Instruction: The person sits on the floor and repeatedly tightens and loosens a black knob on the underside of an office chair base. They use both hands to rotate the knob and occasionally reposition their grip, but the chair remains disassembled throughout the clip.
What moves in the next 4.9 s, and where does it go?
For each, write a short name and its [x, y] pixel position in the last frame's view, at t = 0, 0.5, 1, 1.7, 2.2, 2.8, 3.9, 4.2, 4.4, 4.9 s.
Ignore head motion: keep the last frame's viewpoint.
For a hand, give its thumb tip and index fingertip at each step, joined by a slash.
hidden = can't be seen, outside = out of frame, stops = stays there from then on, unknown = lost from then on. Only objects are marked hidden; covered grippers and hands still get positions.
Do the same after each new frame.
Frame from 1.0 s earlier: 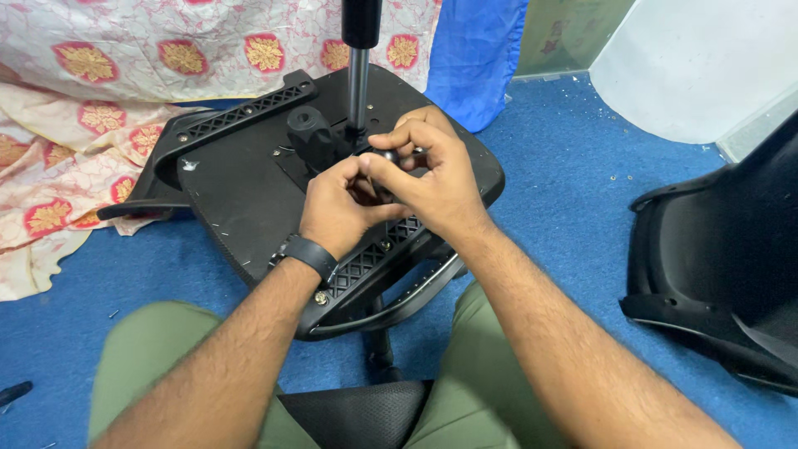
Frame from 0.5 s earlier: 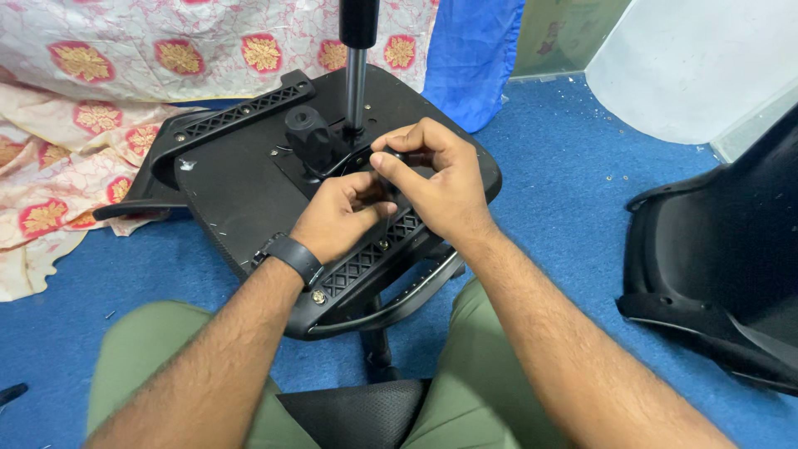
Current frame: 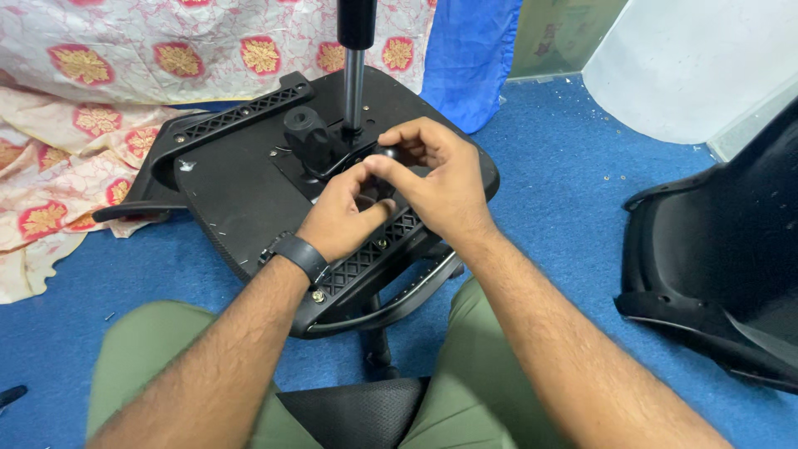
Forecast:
left hand: [397, 205]/[400, 174] [403, 207]/[391, 173] [398, 207]/[378, 174] [391, 204]/[396, 165] [392, 205]/[394, 180] [395, 205]/[376, 173] [390, 203]/[373, 177] [391, 208]/[386, 169] [390, 209]/[376, 192] [389, 204]/[390, 175]
right hand: [373, 163]/[382, 142] [367, 173]/[375, 142] [361, 167]/[376, 156] [376, 160]/[379, 138] [369, 161]/[373, 141] [358, 157]/[368, 132] [342, 180]/[345, 159] [367, 157]/[382, 152] [376, 157]/[365, 142] [371, 156]/[375, 137]

